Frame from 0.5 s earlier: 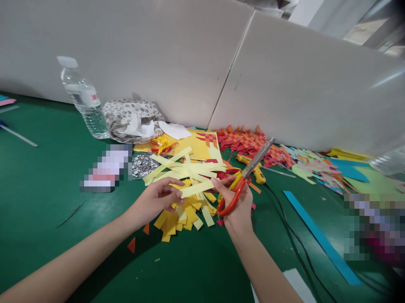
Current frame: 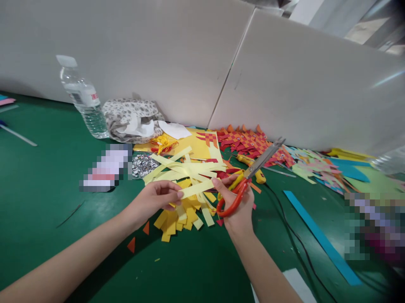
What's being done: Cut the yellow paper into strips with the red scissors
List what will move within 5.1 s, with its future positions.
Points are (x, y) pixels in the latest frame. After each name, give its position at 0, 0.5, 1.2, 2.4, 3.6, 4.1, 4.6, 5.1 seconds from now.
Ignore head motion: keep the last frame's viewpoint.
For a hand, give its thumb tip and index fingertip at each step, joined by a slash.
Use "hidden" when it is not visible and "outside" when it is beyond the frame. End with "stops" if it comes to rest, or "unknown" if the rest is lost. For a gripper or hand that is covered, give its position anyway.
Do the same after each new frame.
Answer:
red-handled scissors: (245, 179) (245, 180) (209, 191) (193, 198) (193, 197) (193, 198) (193, 197) (218, 184)
pale yellow paper strip: (197, 189) (194, 174) (195, 181) (155, 158) (158, 159) (157, 158) (159, 162) (190, 187)
left hand: (184, 193)/(181, 193) (184, 194)/(181, 194) (192, 201)/(186, 204) (176, 179)/(169, 184) (176, 178)/(168, 184) (177, 180)/(169, 185) (178, 184)/(173, 188) (191, 211)/(181, 210)
right hand: (217, 178)/(228, 181) (216, 177)/(224, 180) (188, 200)/(201, 195) (184, 208)/(198, 200) (181, 207)/(203, 209) (183, 209)/(201, 205) (183, 208)/(202, 206) (197, 189)/(208, 189)

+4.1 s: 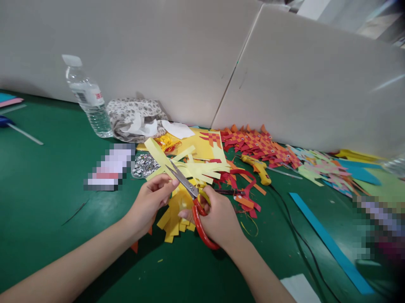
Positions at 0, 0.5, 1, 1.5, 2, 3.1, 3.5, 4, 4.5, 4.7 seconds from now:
red-handled scissors: (197, 199) (197, 198) (223, 185) (235, 181) (223, 184) (229, 183) (223, 186) (222, 186) (201, 196) (199, 198)
pale yellow paper strip: (161, 158) (163, 163) (193, 188) (198, 221) (188, 215) (186, 187) (182, 186) (183, 185) (185, 192) (185, 193)
left hand: (180, 180)/(173, 186) (182, 185)/(176, 189) (195, 212)/(185, 211) (190, 245)/(179, 236) (173, 232)/(169, 221) (183, 186)/(179, 187) (189, 192)/(183, 194) (180, 180)/(176, 185) (180, 181)/(179, 186) (181, 183)/(181, 187)
right hand: (186, 210)/(205, 207) (187, 209)/(206, 207) (201, 190)/(212, 191) (208, 186)/(219, 187) (201, 197)/(214, 194) (200, 194)/(216, 191) (195, 197)/(212, 193) (195, 198)/(211, 193) (192, 207)/(204, 199) (191, 208)/(204, 201)

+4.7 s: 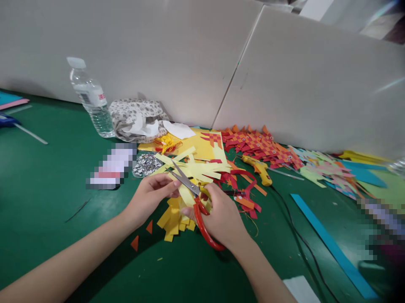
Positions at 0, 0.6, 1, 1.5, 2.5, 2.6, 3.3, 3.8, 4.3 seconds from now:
red-handled scissors: (199, 198) (198, 198) (205, 193) (213, 191) (218, 182) (218, 181) (212, 184) (207, 192) (220, 185)
pale yellow paper strip: (185, 193) (184, 193) (186, 200) (189, 198) (183, 210) stops
pale yellow paper strip: hidden hidden hidden hidden hidden hidden hidden (174, 175) (187, 190)
left hand: (181, 183)/(181, 187) (180, 183)/(181, 188) (182, 184)/(179, 190) (180, 182)/(177, 188) (183, 191)/(182, 187) (183, 191)/(183, 191) (186, 195)/(189, 197) (173, 171)/(178, 165) (178, 187)/(184, 189)
right hand: (191, 207)/(204, 201) (189, 207)/(208, 208) (192, 202)/(209, 205) (190, 205)/(203, 198) (215, 190)/(218, 191) (214, 191)/(218, 191) (210, 191)/(214, 190) (192, 217)/(203, 202) (199, 201)/(213, 195)

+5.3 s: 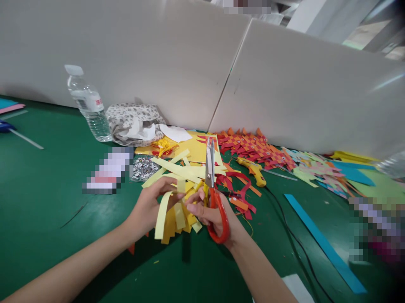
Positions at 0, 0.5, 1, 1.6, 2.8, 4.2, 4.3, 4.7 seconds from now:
red-handled scissors: (211, 189) (212, 188) (210, 190) (199, 196) (201, 195) (204, 191) (205, 191) (211, 188)
pale yellow paper strip: (165, 205) (182, 195) (187, 205) (185, 207) (185, 206) (179, 188) (179, 188) (183, 181)
left hand: (181, 196)/(179, 187) (191, 205)/(195, 188) (190, 202)/(189, 203) (186, 192)/(182, 202) (184, 193)/(180, 197) (169, 176)/(166, 181) (169, 176)/(166, 181) (169, 187)/(171, 187)
right hand: (189, 207)/(203, 199) (188, 203)/(204, 195) (187, 204)/(203, 199) (181, 214)/(195, 203) (182, 214)/(196, 202) (185, 203)/(198, 200) (185, 203)/(198, 199) (194, 189)/(199, 199)

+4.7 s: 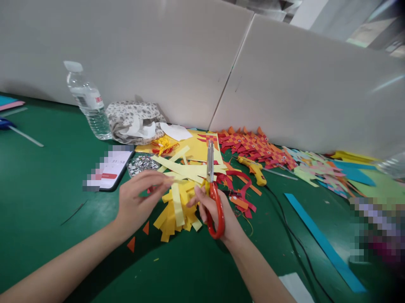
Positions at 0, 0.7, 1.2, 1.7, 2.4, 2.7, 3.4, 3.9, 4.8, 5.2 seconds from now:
red-handled scissors: (212, 186) (217, 189) (222, 185) (201, 192) (191, 199) stops
pale yellow paper strip: (184, 179) (193, 208) (193, 206) (170, 173) (163, 170) (163, 169) (165, 172) (168, 175) (173, 179) (172, 183)
left hand: (169, 185)/(172, 185) (190, 209)/(186, 217) (192, 212)/(189, 216) (175, 181)/(172, 182) (170, 178)/(167, 178) (171, 178)/(168, 181) (172, 179)/(170, 183) (174, 180)/(171, 185) (172, 178)/(172, 180) (166, 173)/(165, 174)
right hand: (195, 187)/(199, 198) (191, 195)/(207, 195) (196, 191)/(211, 191) (189, 199)/(201, 195) (183, 208)/(196, 203) (182, 208)/(197, 204) (181, 208)/(199, 207) (180, 209)/(201, 209) stops

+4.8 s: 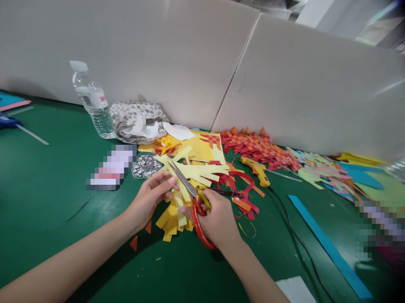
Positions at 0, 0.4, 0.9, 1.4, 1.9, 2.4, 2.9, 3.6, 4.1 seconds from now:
red-handled scissors: (196, 199) (193, 200) (193, 200) (193, 201) (193, 200) (194, 199) (208, 191) (214, 189) (213, 189)
pale yellow paper strip: (176, 179) (175, 183) (177, 189) (177, 191) (178, 194) (179, 196) (181, 201) (187, 185) (184, 183)
left hand: (175, 178)/(175, 180) (169, 173)/(168, 174) (173, 175)/(170, 177) (176, 179)/(173, 181) (178, 183)/(175, 185) (181, 188)/(180, 189) (180, 183)/(174, 185) (188, 197)/(187, 198) (188, 195)/(184, 196)
right hand: (183, 207)/(205, 210) (181, 208)/(203, 212) (180, 210)/(202, 211) (181, 210)/(202, 211) (182, 209)/(203, 210) (183, 208)/(205, 210) (186, 205)/(202, 201) (190, 202)/(205, 197) (190, 201)/(204, 198)

